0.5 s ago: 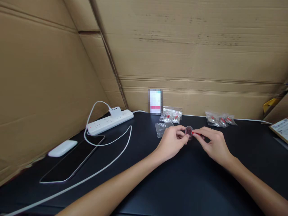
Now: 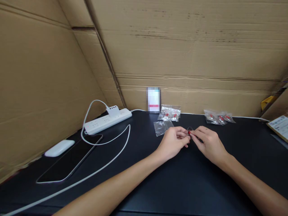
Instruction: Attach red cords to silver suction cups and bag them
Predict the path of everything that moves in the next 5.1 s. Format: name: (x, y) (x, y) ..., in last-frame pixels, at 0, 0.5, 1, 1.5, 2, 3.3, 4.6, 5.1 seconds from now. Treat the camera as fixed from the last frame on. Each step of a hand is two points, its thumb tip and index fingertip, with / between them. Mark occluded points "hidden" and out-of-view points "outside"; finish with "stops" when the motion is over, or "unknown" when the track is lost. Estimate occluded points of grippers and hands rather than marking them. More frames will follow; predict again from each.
silver suction cup: hidden hidden hidden hidden hidden (182, 137) (187, 128) (187, 129)
short red cord: (189, 133) (190, 134) (191, 136) (190, 135) (189, 134) (193, 133) (193, 124) (192, 124)
left hand: (192, 139)/(192, 137) (192, 140)/(195, 139) (187, 136)/(192, 137) (190, 136)/(192, 136) (191, 136)/(192, 135) (181, 129)/(187, 127) (187, 126)/(192, 123) (187, 124)/(190, 123)
right hand: (193, 135)/(189, 137) (194, 137)/(190, 140) (193, 135)/(191, 141) (193, 133)/(190, 135) (191, 134)/(190, 134) (194, 134)/(191, 131) (192, 135)/(190, 125) (192, 134)/(190, 127)

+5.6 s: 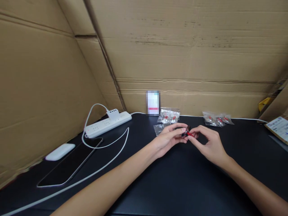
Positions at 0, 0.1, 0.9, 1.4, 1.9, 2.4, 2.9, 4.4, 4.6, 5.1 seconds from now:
silver suction cup: (185, 133) (185, 133) (183, 160) (182, 154) (182, 148) (183, 139) (183, 137) (188, 133) (188, 133) (187, 137)
silver suction cup: (184, 133) (184, 134) (183, 161) (182, 154) (182, 148) (183, 140) (183, 139) (188, 133) (188, 134) (187, 137)
short red cord: (190, 135) (189, 135) (180, 153) (182, 156) (182, 150) (185, 142) (185, 140) (190, 135) (190, 134) (187, 138)
clear zip bag: (160, 129) (160, 129) (160, 129) (160, 129) (160, 129) (160, 129) (167, 130) (181, 130) (182, 131) (182, 138)
left hand: (186, 130)/(188, 126) (186, 130)/(187, 127) (179, 163)/(191, 143) (180, 153)/(190, 139) (180, 148)/(188, 137) (185, 131)/(189, 135) (166, 132)/(162, 129) (178, 120)/(182, 121) (182, 126)/(186, 125) (187, 139)/(190, 135)
right hand: (190, 137)/(189, 135) (191, 136)/(190, 137) (185, 162)/(180, 157) (184, 157)/(185, 154) (186, 151)/(186, 150) (187, 142)/(187, 143) (187, 141)/(187, 142) (189, 135)/(192, 139) (189, 134)/(192, 139) (188, 139)/(190, 140)

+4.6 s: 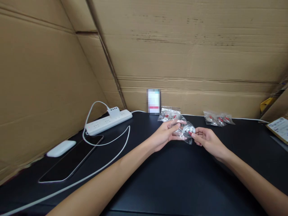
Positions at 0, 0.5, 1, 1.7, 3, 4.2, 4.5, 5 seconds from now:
silver suction cup: (189, 132) (187, 136) (187, 138) (184, 137) (188, 143) (188, 144) (190, 147) (188, 149)
silver suction cup: (189, 133) (187, 136) (187, 139) (184, 137) (188, 144) (188, 144) (189, 148) (188, 150)
short red cord: (190, 133) (188, 137) (187, 137) (185, 136) (188, 142) (188, 143) (190, 147) (188, 146)
clear zip bag: (183, 130) (183, 136) (187, 142) (190, 130) (188, 139) (188, 140) (190, 145) (189, 145)
left hand: (183, 125)/(186, 124) (188, 137)/(191, 134) (192, 144)/(194, 136) (186, 128)/(183, 129) (183, 131)/(186, 133) (186, 131)/(186, 134) (189, 136)/(189, 138) (184, 135)/(184, 141)
right hand: (190, 133)/(193, 138) (189, 138)/(191, 139) (190, 141)/(192, 143) (193, 134)/(195, 124) (198, 132)/(193, 133) (193, 133)/(192, 131) (190, 136)/(190, 140) (190, 136)/(190, 139)

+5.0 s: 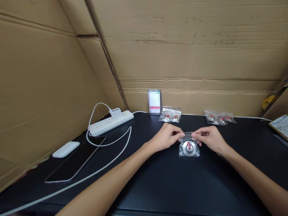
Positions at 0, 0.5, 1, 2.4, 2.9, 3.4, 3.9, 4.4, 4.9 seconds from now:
silver suction cup: (189, 148) (186, 147) (183, 132) (171, 113) stops
silver suction cup: (189, 149) (186, 147) (183, 133) hidden hidden hidden hidden hidden hidden
short red cord: (189, 145) (185, 143) (184, 133) (172, 111) stops
clear zip bag: (189, 145) (186, 143) (185, 130) (172, 111) stops
clear zip bag: (210, 116) (210, 116) (210, 116) (210, 116) (211, 119) (188, 122) (189, 125) (189, 127) (184, 131)
silver suction cup: hidden hidden hidden hidden (211, 120) (187, 124) (187, 127) (189, 128) (191, 130)
silver suction cup: hidden hidden hidden hidden (211, 121) (187, 124) (187, 128) (189, 128) (191, 131)
short red cord: hidden hidden hidden hidden hidden hidden (190, 126) (192, 130) (195, 130)
left hand: (185, 135)/(185, 140) (181, 134)/(182, 138) (185, 135)/(182, 131) (186, 135)/(188, 130) (191, 132)/(191, 138) (189, 127)/(192, 126) (190, 128)/(187, 124) (189, 127)/(190, 124) (185, 124)/(184, 131)
right hand: (191, 136)/(191, 138) (192, 134)/(192, 137) (196, 128)/(194, 127) (213, 123)/(212, 116) (215, 119)/(212, 119) (191, 136)/(184, 132) (198, 127)/(196, 126) (194, 128)/(194, 129) (195, 128)/(196, 130)

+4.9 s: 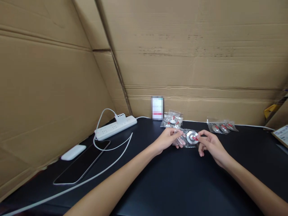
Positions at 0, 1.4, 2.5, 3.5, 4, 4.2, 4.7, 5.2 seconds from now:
clear zip bag: (185, 139) (174, 140) (162, 138) stops
silver suction cup: (192, 137) (200, 135) (192, 144) (185, 137) (188, 142) (189, 144) stops
silver suction cup: (192, 138) (200, 136) (193, 146) (199, 144) hidden hidden hidden hidden
short red cord: (196, 137) (203, 135) (193, 141) (184, 137) (188, 142) (191, 144) (189, 145) (193, 141)
left hand: (186, 131)/(186, 138) (173, 133)/(172, 134) (191, 148)/(196, 142) (188, 138)/(189, 139) (191, 145)/(193, 137) (190, 144)/(192, 139) (187, 142)/(190, 139) (186, 142)/(189, 140)
right hand: (196, 135)/(198, 138) (202, 131)/(201, 134) (193, 137)/(194, 144) (199, 137)/(197, 135) (193, 142)/(192, 146) (194, 140)/(194, 145) (189, 150)/(189, 150) (195, 139)/(194, 141)

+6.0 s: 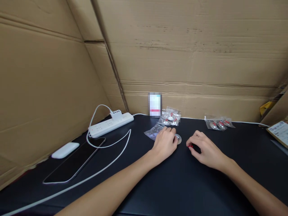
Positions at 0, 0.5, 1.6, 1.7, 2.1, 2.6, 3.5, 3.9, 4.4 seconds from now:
silver suction cup: (178, 139) (181, 140) hidden hidden (185, 139) (184, 140) (182, 137) (184, 138) (188, 138)
short red cord: (190, 145) (190, 148) (190, 148) (190, 148) (190, 148) (190, 148) (196, 136) stops
short red cord: hidden hidden (198, 136) (199, 135) (203, 142) (205, 147) hidden hidden hidden
left hand: (176, 136)/(175, 138) (180, 137)/(179, 141) (194, 159)/(197, 141) (193, 159)/(197, 141) (186, 141)/(190, 133) (183, 140)/(188, 135) (186, 135)/(184, 136) (185, 136)/(184, 135) (190, 138)/(187, 136)
right hand: (193, 148)/(188, 149) (198, 141)/(197, 143) (201, 136)/(195, 137) (202, 135)/(197, 136) (204, 144)/(202, 148) (195, 146)/(192, 147) (194, 137)/(191, 136) (194, 135)/(191, 136) (194, 137)/(192, 140)

